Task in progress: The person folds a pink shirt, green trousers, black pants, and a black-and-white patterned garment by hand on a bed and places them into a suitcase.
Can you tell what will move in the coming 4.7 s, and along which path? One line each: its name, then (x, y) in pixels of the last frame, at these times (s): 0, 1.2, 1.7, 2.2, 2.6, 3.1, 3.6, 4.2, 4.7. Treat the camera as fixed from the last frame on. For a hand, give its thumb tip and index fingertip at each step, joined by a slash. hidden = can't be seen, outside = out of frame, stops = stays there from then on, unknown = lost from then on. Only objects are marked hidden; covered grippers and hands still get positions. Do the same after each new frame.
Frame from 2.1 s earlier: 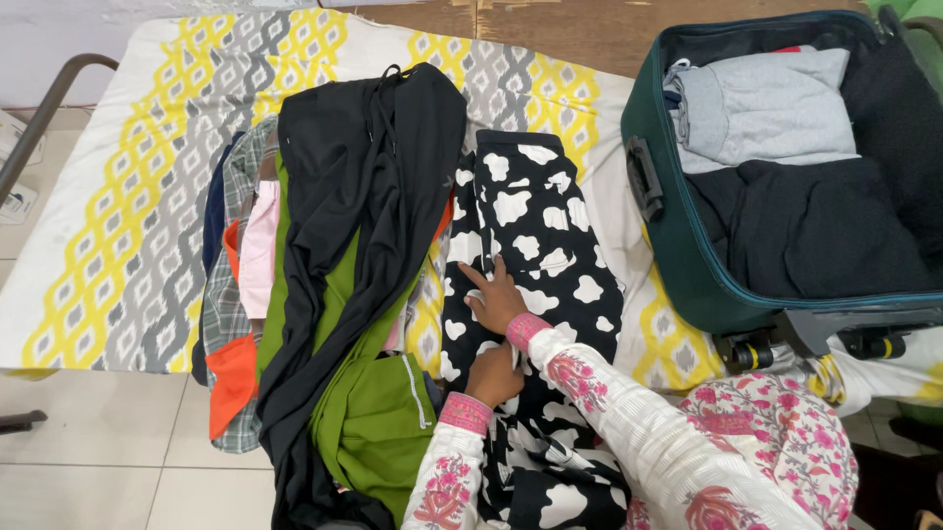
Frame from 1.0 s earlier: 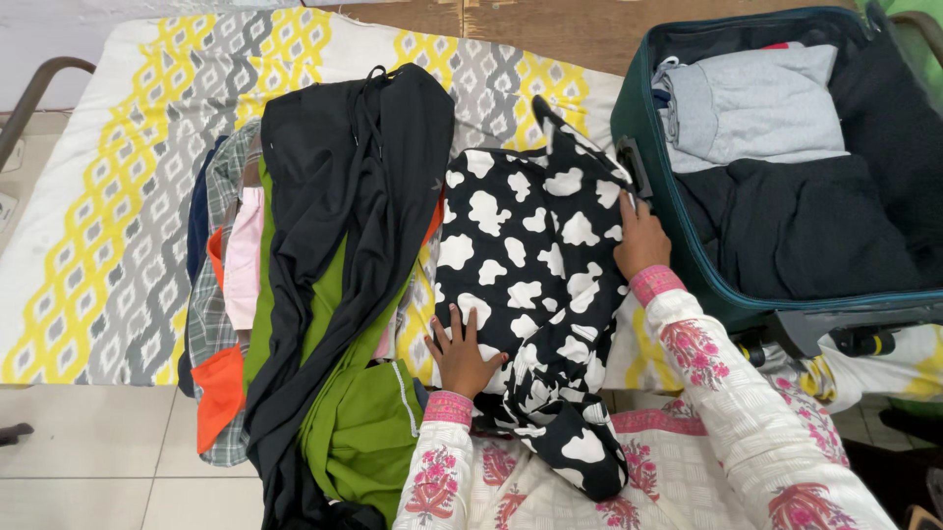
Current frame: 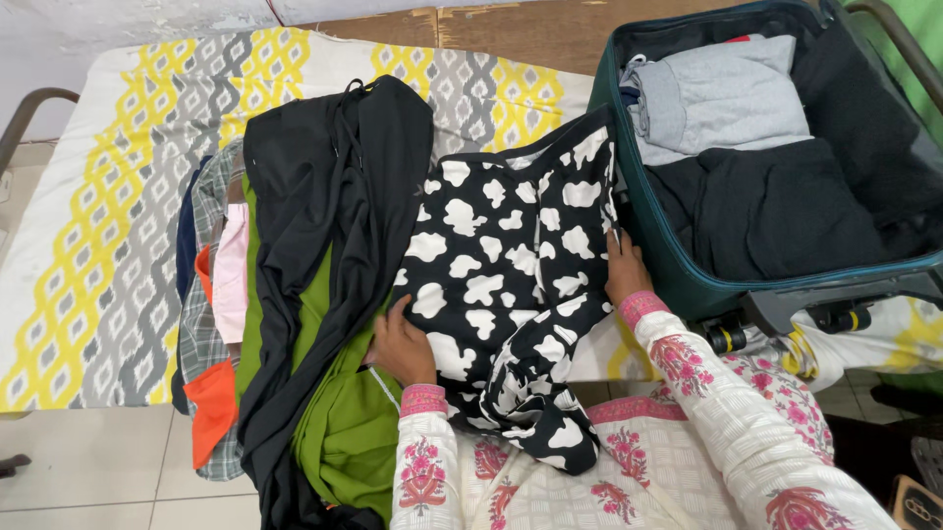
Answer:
left hand: (401, 318)/(408, 300) (552, 395)/(536, 335) (524, 367)/(518, 362) (514, 448)/(512, 383) (514, 384)/(501, 352) (460, 361)/(466, 345) (404, 348)/(408, 337) (514, 349)/(505, 299) (508, 377)/(523, 356)
right hand: (618, 278)/(610, 232) (598, 346)/(572, 345) (614, 372)/(582, 339) (552, 440)/(509, 367) (553, 398)/(549, 376) (612, 307)/(617, 305) (643, 296)/(657, 302) (555, 339)/(553, 320) (557, 343)/(566, 355)

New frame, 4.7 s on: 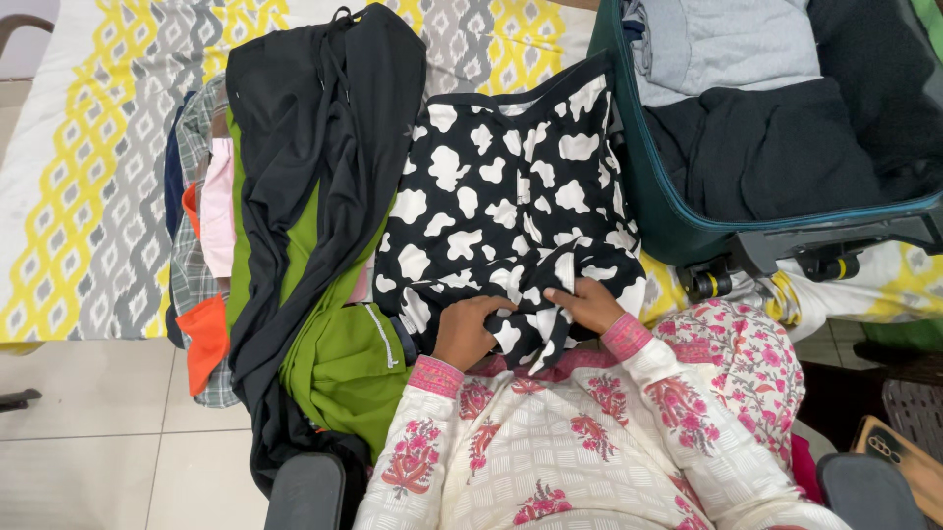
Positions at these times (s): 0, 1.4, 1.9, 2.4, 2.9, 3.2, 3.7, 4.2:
black-and-white patterned pants: (516, 233) (517, 229) (513, 243) (499, 271) (496, 272) (513, 266) stops
left hand: (496, 326)/(512, 305) (473, 320)/(469, 258) (458, 346)/(486, 313) (485, 521)/(485, 507) (448, 432)/(444, 393) (539, 353)/(520, 329) (583, 455)/(603, 413) (444, 266)/(412, 256)
right hand: (547, 295)/(556, 307) (594, 318)/(581, 235) (559, 332)/(557, 317) outside/(512, 516) (523, 468)/(485, 434) (574, 332)/(526, 334) (629, 319)/(598, 318) (607, 242)/(626, 229)

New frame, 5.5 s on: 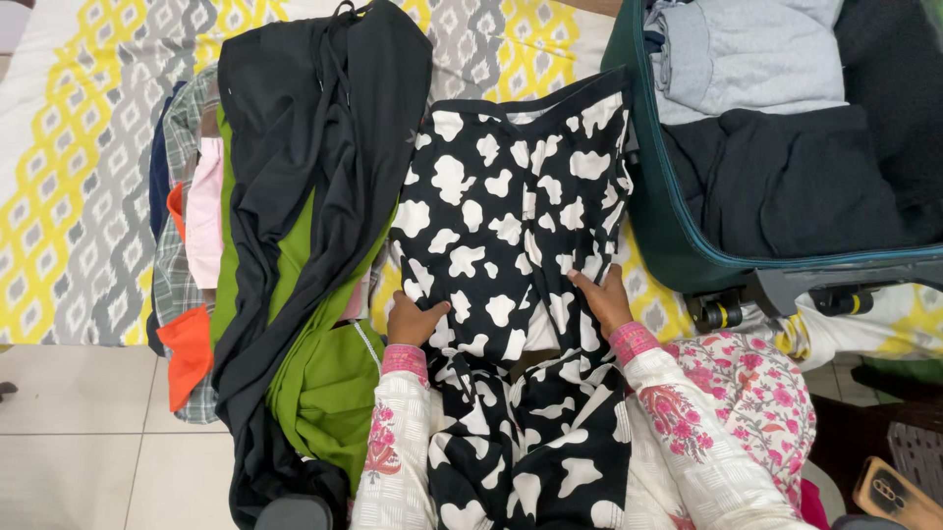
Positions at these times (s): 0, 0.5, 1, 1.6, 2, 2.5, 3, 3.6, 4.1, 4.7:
black-and-white patterned pants: (516, 294) (517, 291) (524, 298) (526, 309) (513, 319) (505, 310) (497, 275) (392, 218) (404, 216) (394, 219)
left hand: (447, 305)/(414, 300) (484, 312)/(483, 301) (504, 315)/(496, 308) (511, 334)/(507, 309) (499, 353)/(500, 322) (443, 268)/(421, 255) (448, 194)/(425, 161) (227, 62)/(137, 10) (340, 173)/(306, 121) (400, 251)/(350, 201)
right hand: (572, 275)/(590, 264) (533, 296)/(525, 289) (575, 260)/(575, 252) (592, 253)/(566, 254) (562, 208)/(533, 213) (504, 200)/(501, 199) (483, 169)/(476, 172) (298, 30)/(323, 52) (359, 135)/(387, 88) (415, 237)/(422, 190)

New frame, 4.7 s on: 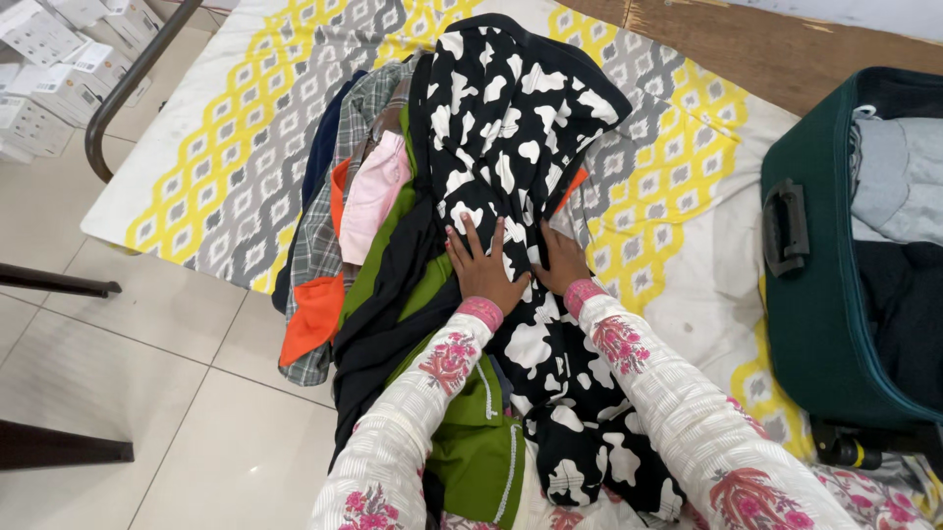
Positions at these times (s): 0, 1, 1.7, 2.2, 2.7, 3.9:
black-and-white patterned pants: (519, 243) (521, 251) (459, 257) (450, 270) (463, 266) (491, 256)
left hand: (527, 276)/(499, 217) (496, 330)/(480, 289) (399, 337)/(368, 330) (378, 393)/(361, 359) (375, 407)/(338, 364) (658, 399)/(651, 384)
right hand: (531, 265)/(551, 224) (525, 324)/(515, 309) (452, 381)/(448, 368) (439, 428)/(429, 401) (442, 442)/(471, 373) (709, 395)/(707, 395)

